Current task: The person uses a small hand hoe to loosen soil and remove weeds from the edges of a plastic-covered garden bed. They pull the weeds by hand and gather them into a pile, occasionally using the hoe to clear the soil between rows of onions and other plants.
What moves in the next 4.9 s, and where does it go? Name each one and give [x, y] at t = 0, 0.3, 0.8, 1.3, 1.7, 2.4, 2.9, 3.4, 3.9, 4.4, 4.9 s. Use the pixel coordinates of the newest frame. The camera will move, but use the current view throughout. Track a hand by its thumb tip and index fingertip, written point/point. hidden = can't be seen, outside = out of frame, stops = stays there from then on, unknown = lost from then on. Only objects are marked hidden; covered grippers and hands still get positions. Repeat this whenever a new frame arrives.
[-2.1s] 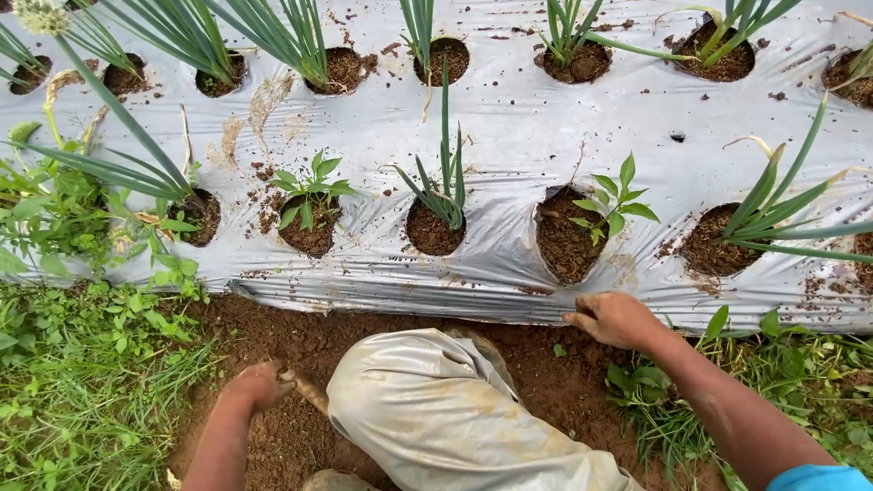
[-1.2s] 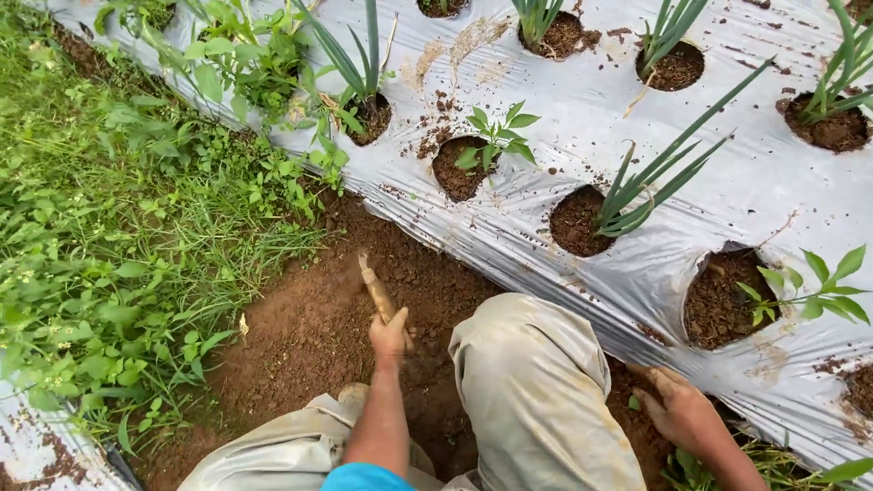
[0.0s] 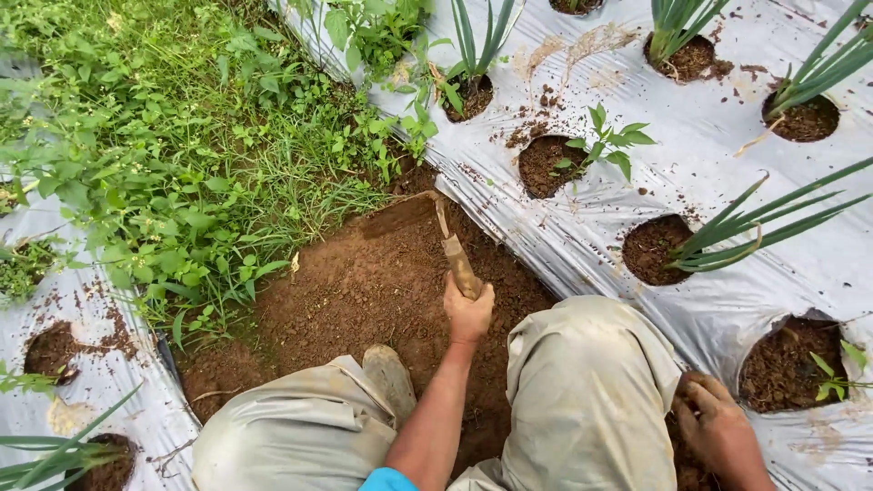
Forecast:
small hand hoe with wooden handle: [452, 245] [555, 203] outside outside outside outside outside outside outside outside outside
left hand: [490, 289]/[476, 282] [561, 272]/[552, 258] outside outside outside outside outside outside outside [847, 426]/[835, 429] [745, 342]/[750, 330]
right hand: [678, 403]/[676, 390] [753, 384]/[810, 319] outside outside outside outside outside outside outside outside outside

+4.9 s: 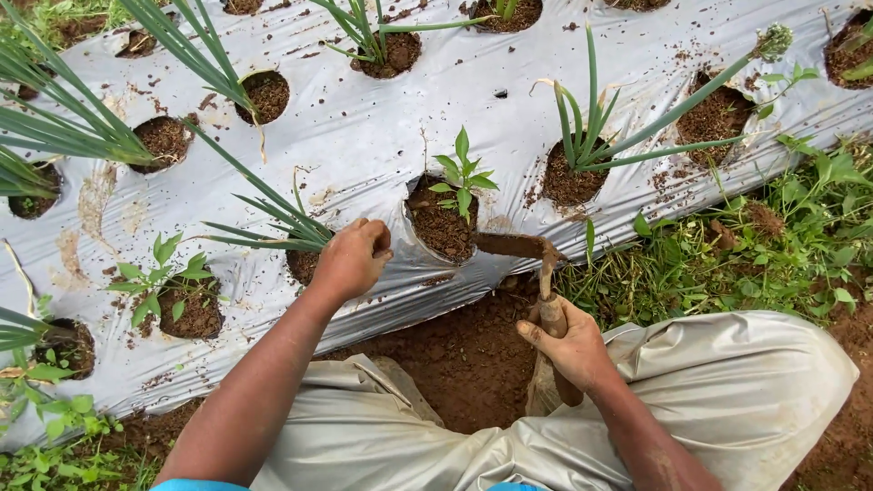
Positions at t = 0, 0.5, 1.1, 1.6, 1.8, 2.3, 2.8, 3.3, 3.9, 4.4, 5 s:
small hand hoe with wooden handle: [548, 297] [520, 281] [461, 246] [481, 241] [469, 237] [460, 242] [470, 252] [491, 245] [586, 156] [576, 123] [587, 112]
left hand: [391, 258]/[382, 251] [421, 203]/[421, 207] [417, 206]/[414, 203] [415, 206]/[412, 205] [414, 209]/[410, 210] [413, 214]/[409, 213] [411, 213]/[410, 210] [413, 215]/[409, 207] [432, 213]/[428, 204] [435, 211]/[435, 214] [429, 204]/[422, 199]
right hand: [521, 326]/[530, 324] [493, 305]/[509, 289] [442, 262]/[467, 252] [453, 253]/[460, 253] [445, 255]/[450, 253] [436, 264]/[441, 262] [451, 268]/[456, 268] [468, 264]/[474, 259] [549, 200]/[564, 193] [552, 161]/[564, 157] [558, 151]/[571, 148]

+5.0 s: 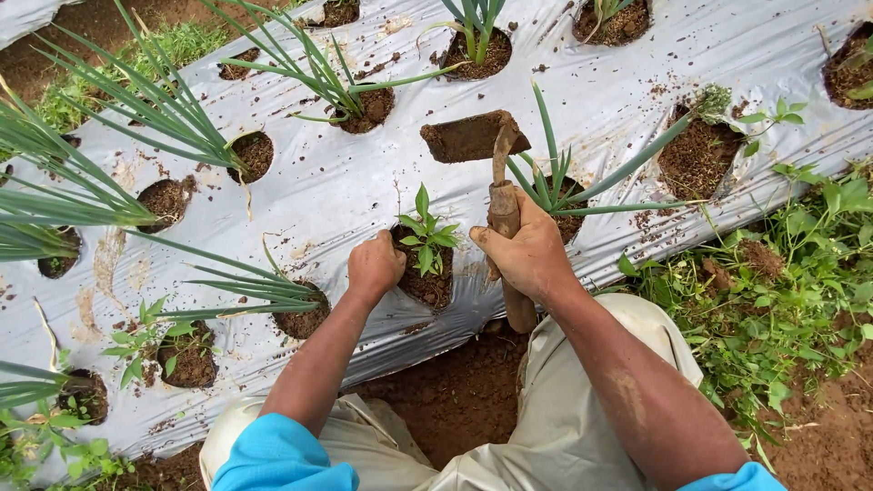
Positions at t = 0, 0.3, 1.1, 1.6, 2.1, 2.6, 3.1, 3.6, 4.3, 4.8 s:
small hand hoe with wooden handle: [502, 191] [494, 193] [498, 201] [500, 198] [498, 207] [497, 212] [539, 223] [585, 240] [580, 273] [556, 271]
left hand: [396, 257]/[390, 251] [371, 258]/[374, 256] [396, 258]/[396, 262] [399, 249]/[387, 251] [371, 253]/[362, 246] [389, 288]/[383, 275] [434, 304]/[429, 299] [434, 289]/[428, 289] [554, 321]/[544, 320] [359, 374]/[361, 355]
right hand: [476, 230]/[489, 226] [471, 231]/[484, 224] [477, 242]/[490, 238] [478, 241]/[491, 230] [477, 249]/[489, 241] [473, 253]/[490, 251] [513, 259]/[527, 256] [549, 276]/[563, 265] [556, 315]/[562, 287] [529, 309]/[544, 306]

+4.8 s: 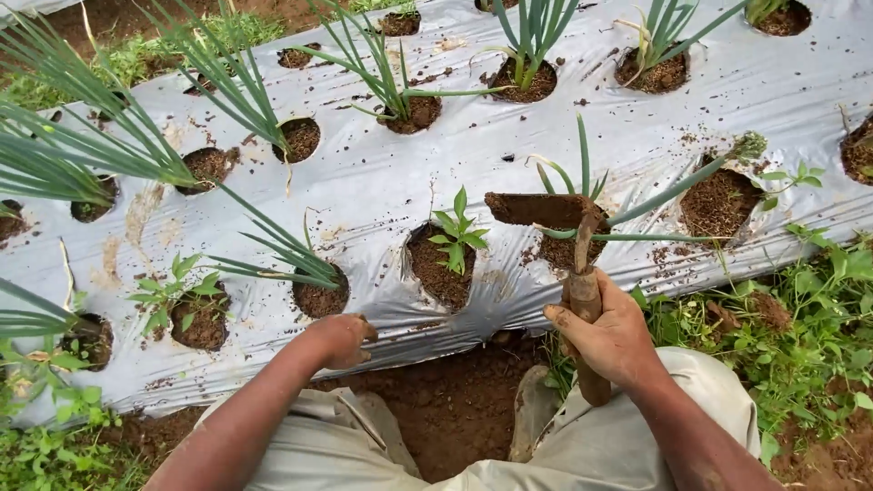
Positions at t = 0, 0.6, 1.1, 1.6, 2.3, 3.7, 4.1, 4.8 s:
small hand hoe with wooden handle: [582, 277] [440, 327] [377, 341] [288, 369] [275, 402] [263, 468] outside outside
left hand: [371, 355]/[373, 339] [261, 376]/[260, 362] [208, 354]/[205, 341] [226, 344]/[232, 340] [281, 303]/[281, 281] [127, 472]/[123, 457] outside outside
right hand: [552, 309]/[567, 308] [437, 368]/[440, 339] [374, 387]/[384, 340] [291, 415]/[315, 396] [307, 413]/[293, 389] [288, 466]/[293, 450] outside outside

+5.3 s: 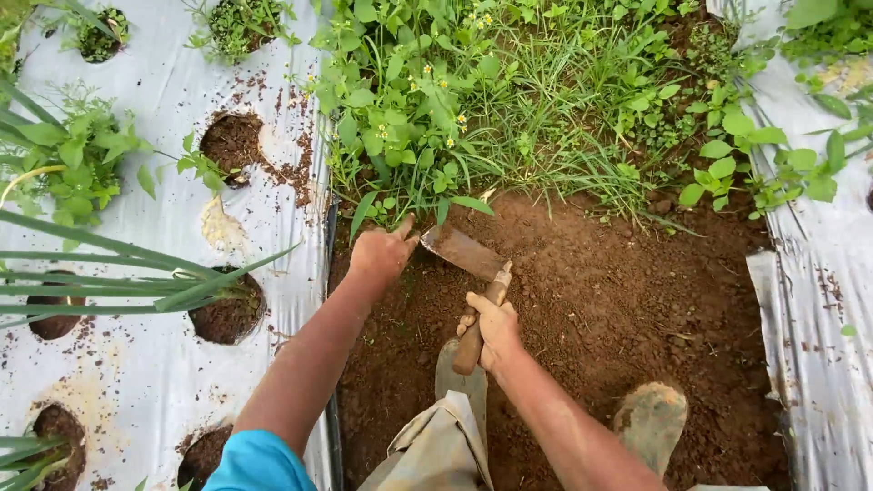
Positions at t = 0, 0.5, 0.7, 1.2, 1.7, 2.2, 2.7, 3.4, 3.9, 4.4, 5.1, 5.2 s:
small hand hoe with wooden handle: [499, 280] [451, 263] [449, 259] [477, 258] [441, 273] [483, 282] [500, 285] [518, 284] [521, 285] stops
small green weed sprig: hidden hidden hidden hidden hidden hidden hidden hidden hidden hidden [400, 218] [396, 238]
left hand: [389, 255]/[413, 240] [367, 226]/[367, 233] [364, 227]/[368, 236] [358, 230]/[358, 238] [338, 222]/[346, 226] [377, 230]/[367, 212] [361, 192]/[355, 191] [389, 199]/[384, 190] [404, 204]/[403, 188] [410, 204]/[411, 209] [388, 236]/[391, 227] [381, 258]/[382, 249]
right hand: [467, 296]/[479, 301] [420, 284]/[431, 287] [416, 280]/[430, 280] [442, 269]/[454, 274] [415, 302]/[428, 301] [450, 299]/[465, 302] [464, 299]/[481, 304] [482, 296]/[497, 302] [489, 300]/[499, 302] [490, 303]/[501, 305] stops

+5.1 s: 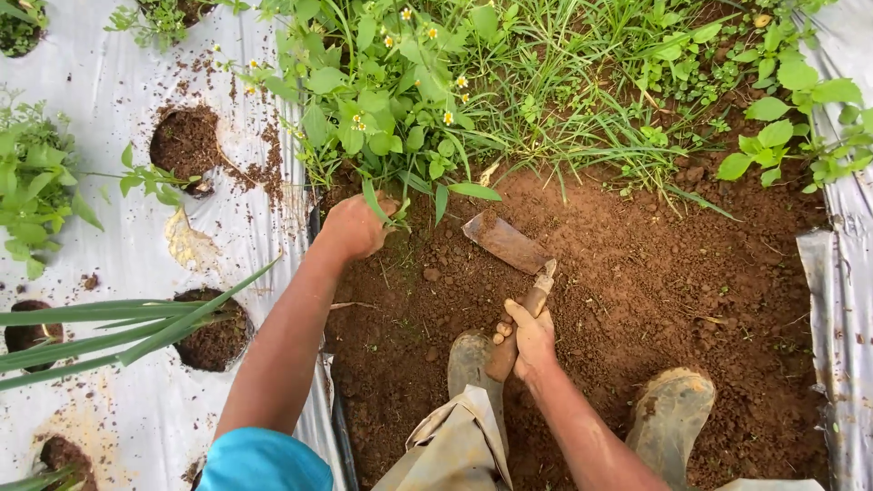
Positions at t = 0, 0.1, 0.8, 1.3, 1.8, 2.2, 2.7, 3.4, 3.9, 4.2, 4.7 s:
small hand hoe with wooden handle: [542, 284] [541, 284] [539, 292] [573, 298] [578, 298] [630, 227] [594, 181] [593, 194] [579, 172] [581, 184] [601, 241]
small green weed sprig: [397, 218] [394, 243] [415, 272] [396, 251] [452, 237] stops
left hand: [386, 231]/[389, 220] [380, 257]/[381, 245] [404, 261]/[402, 262] [379, 247]/[382, 249] [401, 249]/[403, 245] [441, 247]/[445, 241] [439, 244]/[442, 238] [438, 245]/[440, 238] stops
right hand: [506, 304]/[518, 303] [506, 304]/[519, 304] [500, 310]/[515, 312] [536, 298]/[548, 303] [530, 322]/[543, 328] [571, 244]/[584, 255] [548, 216]/[561, 221] [546, 231]/[557, 238] [532, 209]/[544, 213] [536, 221]/[548, 227] [544, 265]/[555, 274]

